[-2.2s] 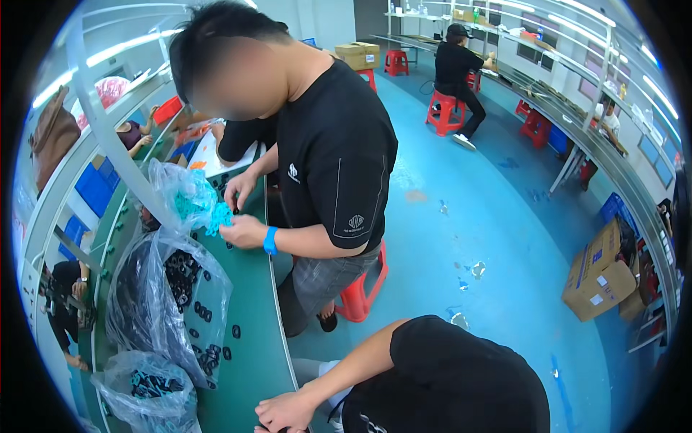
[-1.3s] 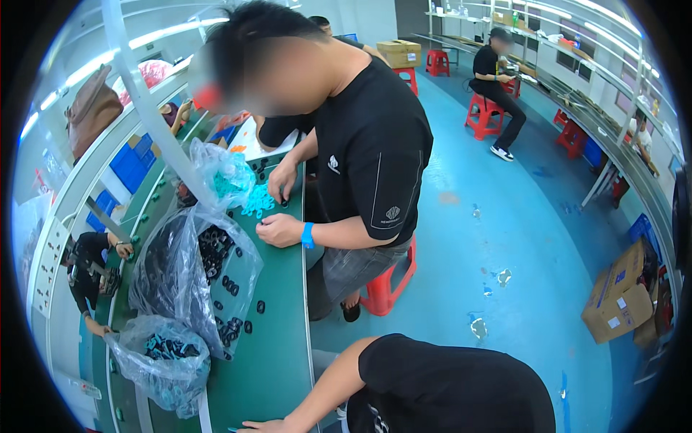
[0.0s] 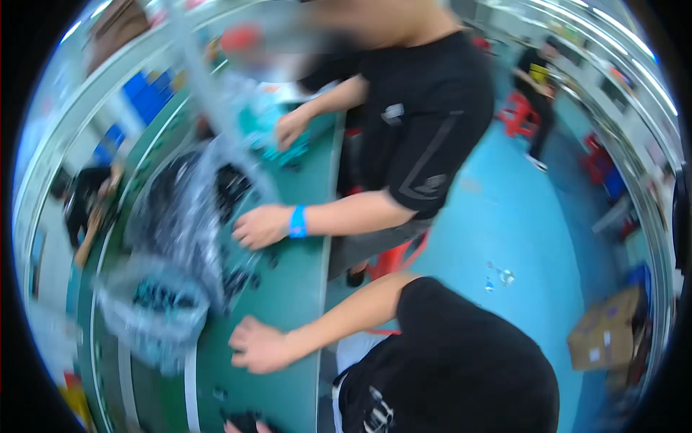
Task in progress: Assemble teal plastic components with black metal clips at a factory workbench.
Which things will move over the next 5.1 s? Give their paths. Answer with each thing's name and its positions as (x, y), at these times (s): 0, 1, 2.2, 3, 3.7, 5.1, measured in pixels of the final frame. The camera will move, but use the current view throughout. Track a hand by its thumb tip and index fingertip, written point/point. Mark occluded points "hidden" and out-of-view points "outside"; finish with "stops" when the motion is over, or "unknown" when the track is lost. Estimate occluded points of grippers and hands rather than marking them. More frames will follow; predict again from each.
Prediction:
clear bag of assembled teal and black parts: (154, 312) (162, 304) (171, 330) stops
bunch of assembled black and teal parts: (247, 422) (246, 413) (263, 413) (259, 393) (271, 399) (268, 415)
left hand: (261, 420)/(228, 424) (250, 413)/(218, 409) (279, 409)/(248, 408) (275, 391)/(248, 383) (291, 400)/(263, 390) (290, 420)/(247, 417)
right hand: (254, 366)/(243, 358) (139, 243)/(144, 242) (248, 366)/(235, 362) (248, 331)/(234, 327) (153, 239)/(150, 234) (280, 407)/(237, 404)

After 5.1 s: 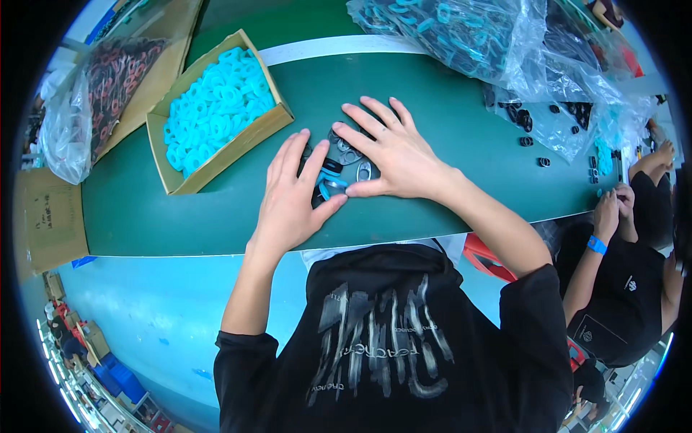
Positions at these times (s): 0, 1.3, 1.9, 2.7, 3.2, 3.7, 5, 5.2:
clear bag of assembled teal and black parts: (454, 32) (454, 32) (469, 7) (458, 8) (447, 5) (436, 1) (453, 6) (453, 6)
bunch of assembled black and teal parts: (338, 168) (482, 30) hidden hidden hidden hidden hidden hidden
left hand: (339, 197)/(328, 140) (497, 28)/(490, 21) (453, 0)/outside (427, 20)/(430, 11) (457, 4)/outside (436, 141)/(442, 100) (482, 8)/outside (470, 7)/outside
right hand: (354, 180)/(341, 121) (430, 124)/(431, 104) (507, 36)/(517, 15) (443, 161)/(446, 139) (528, 38)/(527, 21) (461, 18)/(470, 16) (571, 19)/(567, 5) (548, 9)/outside

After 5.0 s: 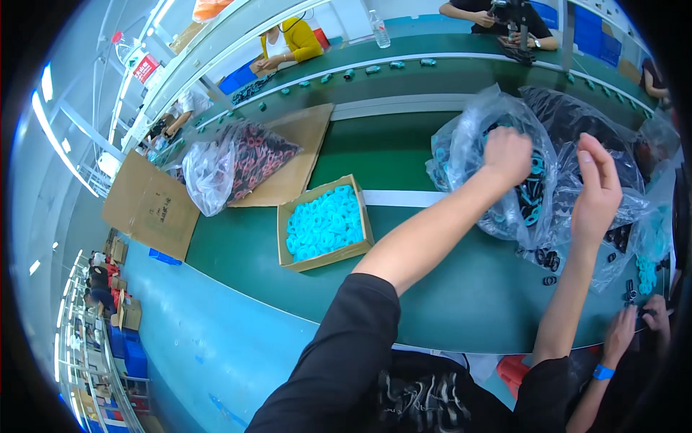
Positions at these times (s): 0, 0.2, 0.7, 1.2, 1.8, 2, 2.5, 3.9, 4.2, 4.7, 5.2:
handful of teal plastic pieces: hidden hidden hidden (351, 212) (365, 216) (371, 218) (388, 223) (414, 240) stops
handful of black metal clips: hidden hidden hidden hidden hidden (538, 247) (551, 257) (503, 260) stops
teal oval plastic piece: hidden hidden hidden hidden hidden hidden hidden (443, 284) (442, 291) (447, 312) (447, 310)
black oval metal clip: hidden hidden hidden hidden hidden hidden hidden hidden hidden (495, 278) (479, 294)
black oval metal clip: hidden hidden hidden hidden hidden hidden hidden hidden hidden (500, 290) (487, 300)
left hand: (526, 161)/(520, 152) (504, 171)/(504, 150) (356, 228)/(332, 196) (366, 216)/(351, 193) (331, 196)/(330, 193) (306, 201)/(303, 194) (391, 225)/(394, 218) (421, 317)/(434, 314) (421, 295)/(438, 284) (434, 313)/(436, 310) (439, 316)/(447, 303)
right hand: (585, 154)/(584, 138) (559, 157)/(558, 140) (400, 256)/(396, 238) (384, 211)/(382, 200) (522, 293)/(524, 285) (539, 307)/(549, 298) (534, 261)/(564, 238) (465, 299)/(466, 284) (483, 291)/(485, 279) (499, 297)/(502, 284) (486, 310)/(493, 293)

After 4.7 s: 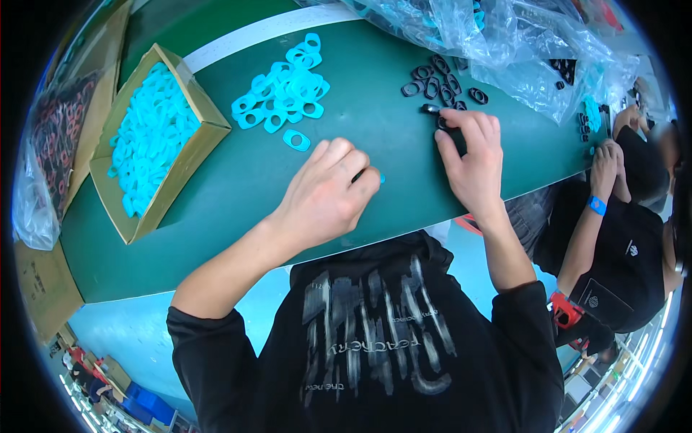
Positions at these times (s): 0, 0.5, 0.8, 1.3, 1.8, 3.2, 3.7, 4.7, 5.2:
teal oval plastic piece: (296, 140) (296, 140) (296, 140) (296, 140) (296, 140) (296, 140) (296, 140) (296, 156) hidden
black oval metal clip: (430, 109) (413, 136) (384, 149) (332, 173) (321, 178) (308, 191) (308, 191) (281, 192) (307, 161)
black oval metal clip: (444, 124) (430, 143) (434, 155) (414, 160) (410, 162) (381, 178) (383, 177) (375, 146) (371, 129)
left hand: (362, 186)/(365, 181) (371, 188)/(377, 166) (413, 146)/(416, 125) (319, 195)/(326, 184) (316, 192)/(322, 169) (306, 204)/(304, 180) (307, 202)/(304, 184) (285, 203)/(281, 184) (305, 174)/(303, 154)
right hand: (444, 134)/(445, 117) (433, 156)/(436, 131) (426, 165)/(431, 148) (417, 174)/(425, 155) (417, 175)/(407, 148) (391, 187)/(382, 170) (390, 188)/(384, 169) (311, 161)/(305, 144) (412, 88)/(394, 64)

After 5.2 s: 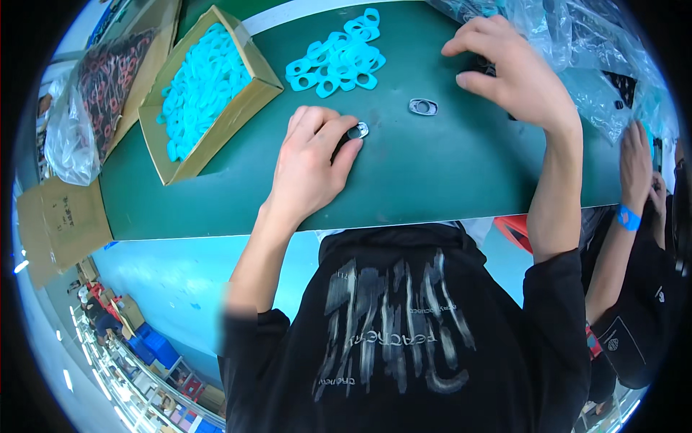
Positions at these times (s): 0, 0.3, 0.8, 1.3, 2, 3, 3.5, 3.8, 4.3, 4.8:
black oval metal clip: (356, 131) (356, 131) (277, 143) stops
black oval metal clip: (423, 106) (423, 106) (423, 106) (423, 106) (423, 106) (423, 106) (423, 106) (365, 120) hidden hidden
black oval metal clip: hidden hidden (440, 67) (424, 83) (379, 128) (382, 141) hidden hidden hidden hidden
black oval metal clip: hidden hidden hidden hidden hidden hidden (445, 71) (434, 80) (421, 91) (426, 91)
left hand: (353, 144)/(353, 123) (353, 144)/(350, 127) (327, 148)/(319, 121) (369, 147)/(372, 138) (378, 145)/(380, 117) (377, 155)/(377, 138) (381, 154)/(389, 109) (370, 138)/(383, 129) (343, 81)/(331, 70) (350, 80)/(348, 68)
right hand: (469, 76)/(453, 49) (481, 91)/(460, 64) (441, 75)/(438, 61) (431, 89)/(428, 75) (453, 80)/(444, 56) (494, 74)/(473, 51) (467, 76)/(448, 55) (451, 86)/(441, 65) (431, 101)/(421, 80) (438, 101)/(421, 81)

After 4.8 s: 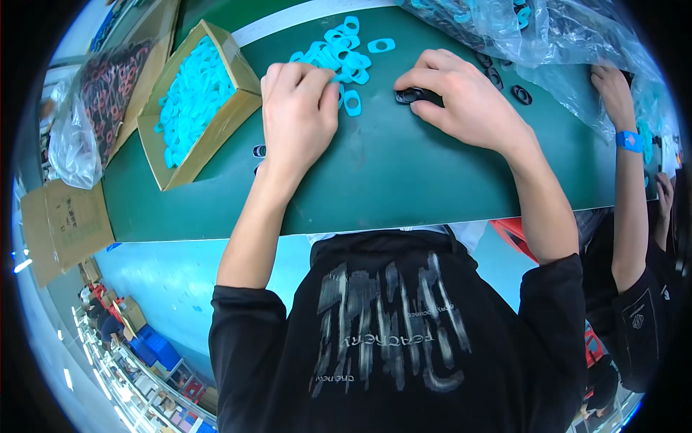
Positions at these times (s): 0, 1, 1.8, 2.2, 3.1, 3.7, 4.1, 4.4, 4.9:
black oval metal clip: (409, 95) (393, 151) (385, 150) (383, 158) (400, 150) (395, 154) (391, 153) (318, 156) (312, 161)
teal oval plastic piece: (381, 45) (381, 45) (381, 45) (381, 45) (381, 45) (402, 112) (403, 114) (403, 114) (404, 123)
black oval metal clip: hidden hidden hidden hidden hidden hidden (432, 74) (427, 75) (416, 95)
left hand: (333, 88)/(331, 76) (368, 173)/(367, 151) (384, 174)/(377, 147) (384, 171)/(373, 153) (395, 165)/(397, 146) (389, 169)/(391, 147) (383, 168)/(382, 151) (321, 168)/(313, 141) (395, 138)/(392, 121)
right hand: (421, 105)/(403, 86) (404, 161)/(393, 143) (416, 147)/(396, 121) (473, 92)/(456, 68) (408, 58)/(399, 42) (408, 96)/(403, 86) (446, 79)/(436, 61) (438, 85)/(428, 65) (427, 102)/(417, 85)

